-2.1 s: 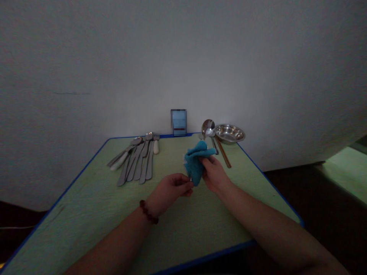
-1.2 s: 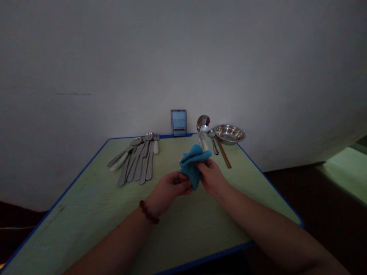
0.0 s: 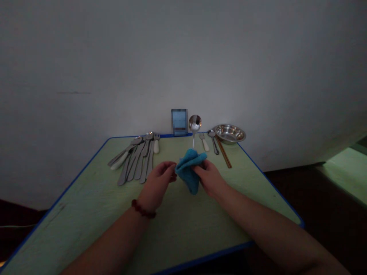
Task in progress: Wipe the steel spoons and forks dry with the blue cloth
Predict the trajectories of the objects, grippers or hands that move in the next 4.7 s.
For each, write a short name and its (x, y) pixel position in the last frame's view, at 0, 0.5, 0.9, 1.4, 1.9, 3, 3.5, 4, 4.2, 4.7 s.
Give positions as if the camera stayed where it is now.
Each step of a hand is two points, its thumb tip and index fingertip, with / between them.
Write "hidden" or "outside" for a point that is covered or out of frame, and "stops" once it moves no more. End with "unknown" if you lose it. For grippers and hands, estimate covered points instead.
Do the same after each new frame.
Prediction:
blue cloth: (190, 168) (184, 181) (184, 186) (184, 186) (185, 187) (187, 186) (187, 185) (198, 179) (215, 172) (251, 150)
round steel spoon: (193, 150) (179, 160) (175, 164) (175, 165) (170, 162) (166, 158) (167, 156) (174, 151) (185, 150) (212, 147)
left hand: (179, 165)/(178, 167) (174, 160)/(174, 159) (177, 163)/(178, 165) (179, 166)/(181, 171) (175, 161)/(175, 166) (171, 162)/(168, 153) (172, 159)/(168, 158) (179, 155)/(175, 154) (190, 154)/(186, 153) (215, 150)/(214, 149)
right hand: (190, 165)/(190, 161) (184, 179)/(182, 172) (184, 185)/(178, 176) (184, 185)/(178, 176) (184, 185)/(178, 177) (185, 183)/(181, 177) (185, 181)/(182, 176) (196, 177)/(193, 173) (215, 170)/(210, 164) (252, 145)/(249, 143)

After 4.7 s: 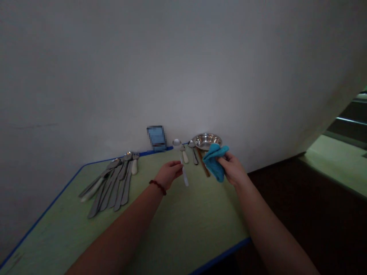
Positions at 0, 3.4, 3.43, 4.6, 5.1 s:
blue cloth: (215, 160) (218, 157) (217, 158) (202, 172) (201, 172)
round steel spoon: (182, 163) (193, 157) (193, 157) (187, 158) (187, 158)
right hand: (214, 157)/(214, 154) (220, 153)/(219, 152) (220, 153)/(219, 152) (204, 161)/(199, 163) (203, 163)/(197, 163)

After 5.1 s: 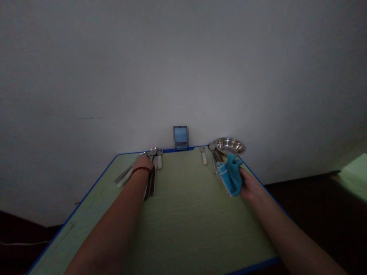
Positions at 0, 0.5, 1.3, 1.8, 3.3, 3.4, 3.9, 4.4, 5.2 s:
blue cloth: (231, 174) (230, 174) (230, 174) (228, 175) (200, 168) (200, 169) (203, 168) (200, 164) (195, 163)
square-tipped steel spoon: hidden hidden (149, 157) hidden (181, 179) (182, 181) (186, 184) (188, 187) (188, 190)
right hand: (233, 165)/(227, 165) (232, 167)/(227, 166) (232, 167)/(227, 166) (229, 168)/(225, 167) (204, 161)/(199, 161) (201, 167)/(199, 163) (205, 167)/(207, 160) (203, 171)/(199, 160) (196, 176)/(189, 173)

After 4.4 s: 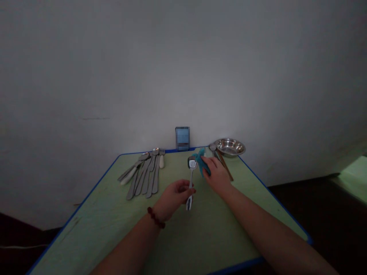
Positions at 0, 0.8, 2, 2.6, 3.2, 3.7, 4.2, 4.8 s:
blue cloth: (202, 162) (197, 161) (197, 159) (195, 160) stops
right hand: (205, 169)/(201, 158) (198, 174)/(191, 171) (199, 172)/(190, 167) (198, 173)/(189, 167) stops

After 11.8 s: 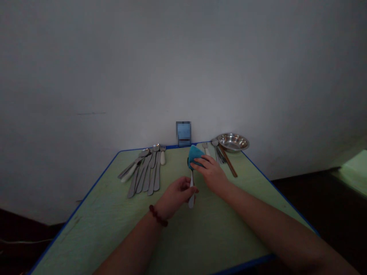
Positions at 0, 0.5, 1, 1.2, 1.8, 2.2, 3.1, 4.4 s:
blue cloth: (196, 156) (197, 154) (198, 154) (198, 154) (199, 153) (201, 155) (197, 166) (195, 167)
right hand: (200, 170)/(191, 164) (202, 168)/(192, 163) (204, 165)/(193, 162) (205, 164)/(194, 162) (207, 163)/(196, 161) (211, 162)/(198, 158) (205, 162)/(201, 151) (201, 164)/(200, 153)

